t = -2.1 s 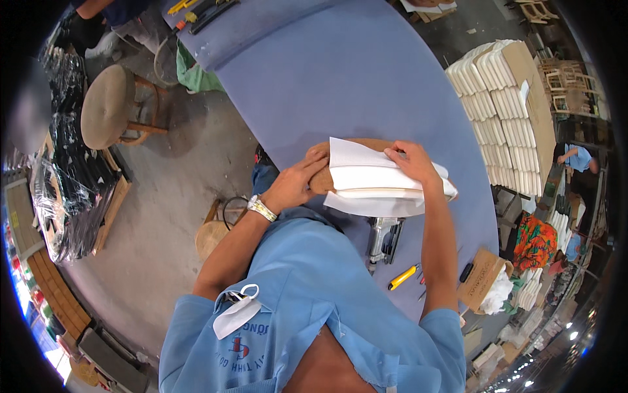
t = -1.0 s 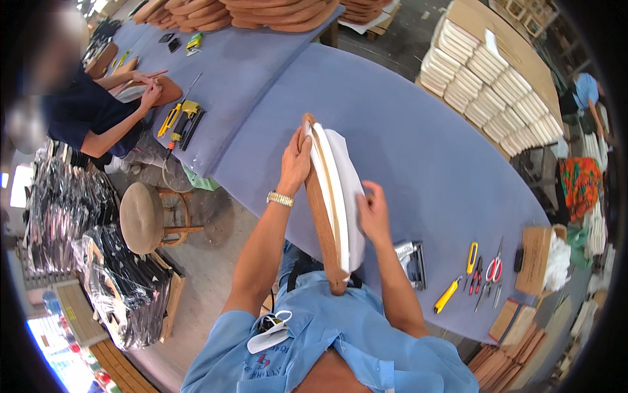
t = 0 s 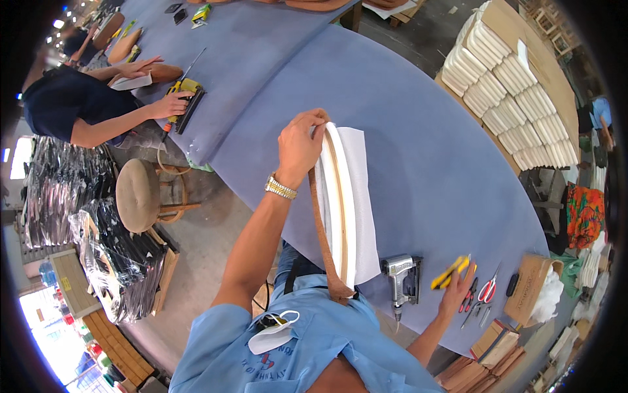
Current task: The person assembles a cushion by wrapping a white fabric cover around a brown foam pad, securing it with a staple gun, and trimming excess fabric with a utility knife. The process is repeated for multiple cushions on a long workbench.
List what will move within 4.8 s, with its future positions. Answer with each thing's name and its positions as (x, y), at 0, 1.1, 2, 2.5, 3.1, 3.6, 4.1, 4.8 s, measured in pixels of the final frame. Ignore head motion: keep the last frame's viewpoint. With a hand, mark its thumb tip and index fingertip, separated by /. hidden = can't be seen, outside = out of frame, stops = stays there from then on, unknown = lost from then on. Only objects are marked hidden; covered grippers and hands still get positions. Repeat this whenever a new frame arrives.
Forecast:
brown cushion with white fabric: (339, 206) (331, 189) (330, 198) (330, 198) (329, 197) (328, 193) (332, 190) (334, 191)
large yellow utility knife: (449, 273) (338, 133) (334, 146) (334, 151) (345, 144) (348, 145) (348, 143) (336, 138)
left hand: (322, 125)/(319, 121) (313, 133)/(311, 130) (313, 133)/(310, 130) (313, 134)/(310, 131) (305, 133)/(304, 128) (310, 133)/(304, 131) (312, 135)/(309, 134) (317, 135)/(312, 131)
right hand: (455, 274)/(464, 263) (333, 142)/(330, 120) (328, 151)/(327, 128) (329, 155)/(327, 133) (333, 147)/(338, 124) (330, 148)/(337, 123) stops

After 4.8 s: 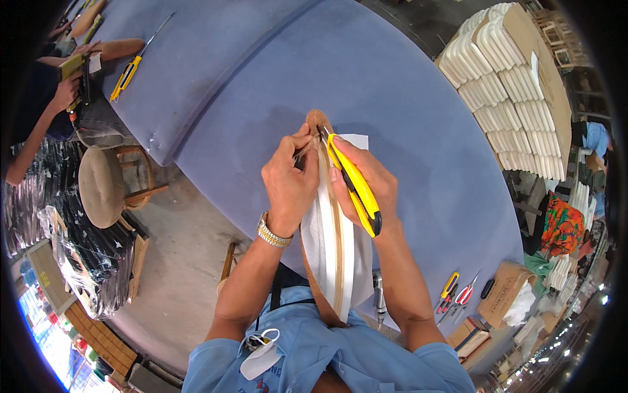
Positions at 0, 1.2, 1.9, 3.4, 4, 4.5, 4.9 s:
brown cushion with white fabric: (332, 221) (329, 224) (329, 229) (324, 220) (355, 221) (360, 225) (374, 221)
large yellow utility knife: (354, 184) (350, 177) (347, 182) (431, 231) (416, 272) stops
left hand: (312, 146)/(305, 140) (307, 141)/(301, 138) (304, 139)/(298, 131) (298, 124)/(297, 112) (309, 162)/(319, 162) (256, 259)/(258, 256) (260, 223)/(262, 223)
right hand: (337, 168)/(338, 141) (331, 161)/(334, 137) (327, 172)/(332, 147) (420, 225)/(430, 210) (344, 267)/(378, 223) (372, 253)/(405, 216) (379, 244)/(417, 206)

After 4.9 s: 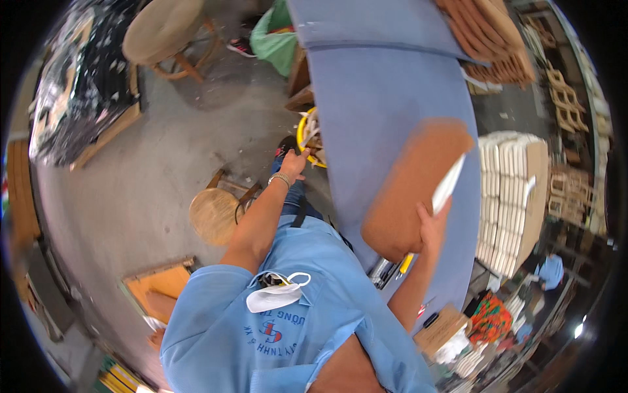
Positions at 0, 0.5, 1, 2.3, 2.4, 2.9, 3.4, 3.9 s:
brown cushion with white fabric: (417, 189) (376, 175) (384, 191) (420, 187) (421, 188) (434, 194) (427, 184) (365, 188)
left hand: (305, 151)/(298, 155) (339, 177)/(394, 186) (356, 176)/(389, 188) (457, 177)/(466, 157) (465, 176)/(473, 161) (455, 191)/(466, 178) (473, 174)/(478, 171) (405, 210)/(411, 217)
right hand: (416, 204)/(447, 193) (357, 215)/(379, 182) (392, 250)/(395, 240) (462, 192)/(450, 193) (460, 193)/(449, 195) (462, 193)/(468, 197) (457, 194)/(435, 189) (376, 217)/(363, 209)

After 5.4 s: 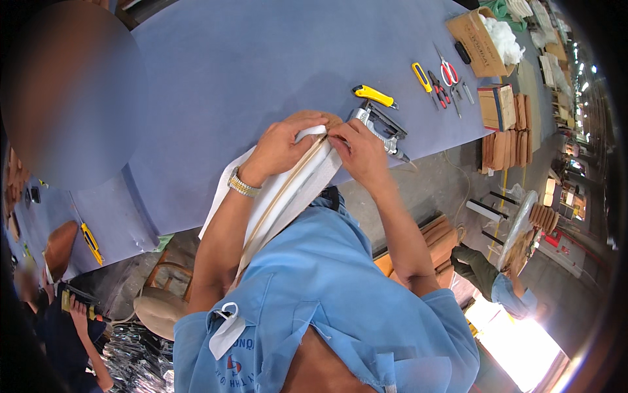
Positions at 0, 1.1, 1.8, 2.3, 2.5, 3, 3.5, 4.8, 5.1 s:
brown cushion with white fabric: (283, 195) (276, 191) (276, 181) (275, 179) (275, 178) (272, 175) (276, 176) stops
silver pneumatic staple gun: (381, 128) (381, 128) (381, 128) (381, 128) (381, 128) (381, 128) (381, 128) (370, 133) (363, 161)
left hand: (310, 140)/(322, 122) (318, 158)/(327, 119) (312, 158)/(321, 123) (310, 159)/(320, 127) (309, 157)/(319, 130) (306, 154)/(316, 133) (309, 155)/(322, 116) (315, 157)/(325, 132) (317, 157)/(326, 131)
right hand: (333, 140)/(333, 134) (330, 138)/(334, 131) (330, 137)/(338, 140) (327, 131)/(334, 145) (329, 134)/(328, 146) (318, 125)/(328, 148) (321, 131)/(328, 147) (364, 146)/(368, 131) (356, 172)/(359, 157)

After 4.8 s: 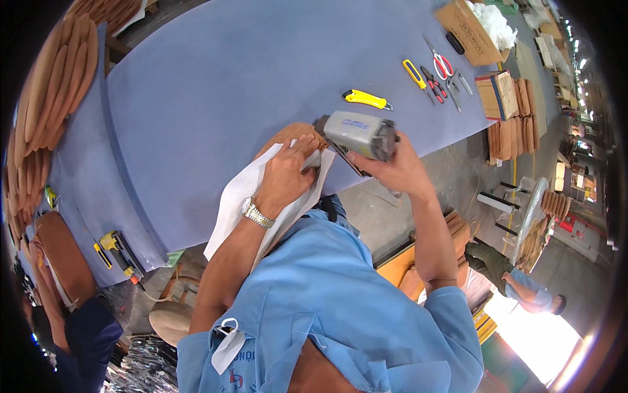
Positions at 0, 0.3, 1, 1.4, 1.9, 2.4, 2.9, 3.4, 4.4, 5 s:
brown cushion with white fabric: (275, 192) (274, 190) (271, 188) (271, 183) (271, 177) (267, 166) (265, 180) (270, 186) (261, 184) (259, 202)
silver pneumatic staple gun: (358, 140) (356, 168) (340, 180) (336, 183) (339, 178) (336, 174) (329, 171) (339, 174) (353, 150) (353, 150)
left hand: (308, 169)/(315, 143) (310, 168)/(316, 141) (300, 166)/(306, 140) (298, 165)/(305, 140) (298, 164)/(304, 140) (295, 161)/(301, 136) (291, 158)/(295, 127) (298, 159)/(305, 125) (294, 167)/(288, 136) (285, 88)/(287, 94)
right hand: (352, 155)/(356, 138) (349, 180)/(352, 165) (328, 189)/(334, 172) (326, 194)/(330, 175) (332, 187)/(334, 168) (327, 180)/(330, 164) (324, 185)/(327, 159) (333, 184)/(337, 164) (317, 151)/(317, 149) (284, 172)/(285, 177)

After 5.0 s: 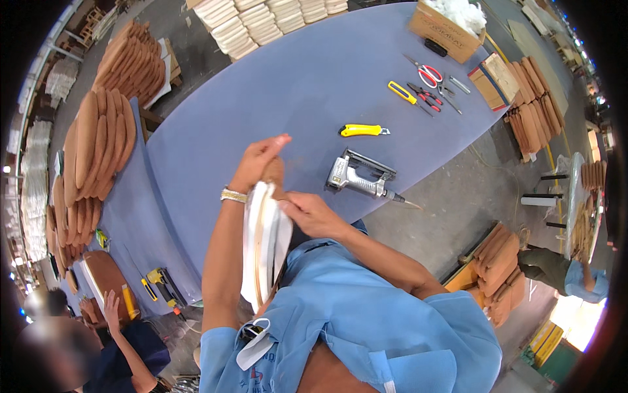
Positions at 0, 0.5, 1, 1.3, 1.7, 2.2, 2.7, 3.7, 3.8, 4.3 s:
brown cushion with white fabric: (267, 231) (201, 210) (267, 184) (263, 187) (265, 190) (263, 189) (264, 194) stops
large yellow utility knife: (363, 130) (363, 130) (363, 130) (363, 121) (356, 109) (270, 189) (275, 216) (295, 213) stops
left hand: (273, 138)/(281, 142) (137, 266)/(137, 250) (290, 236)/(270, 239) (276, 241)/(263, 237) (281, 241)/(274, 225) (294, 244)/(286, 239) (290, 242)/(286, 242) (293, 245)/(290, 243) stops
right hand: (281, 203)/(288, 209) (146, 217)/(155, 205) (296, 151)/(286, 145) (379, 129)/(372, 115) (366, 116)/(363, 104) (278, 195)/(258, 180) (293, 223)/(272, 221) (301, 225)/(290, 219) (301, 227)/(290, 220) (301, 232)/(294, 224)

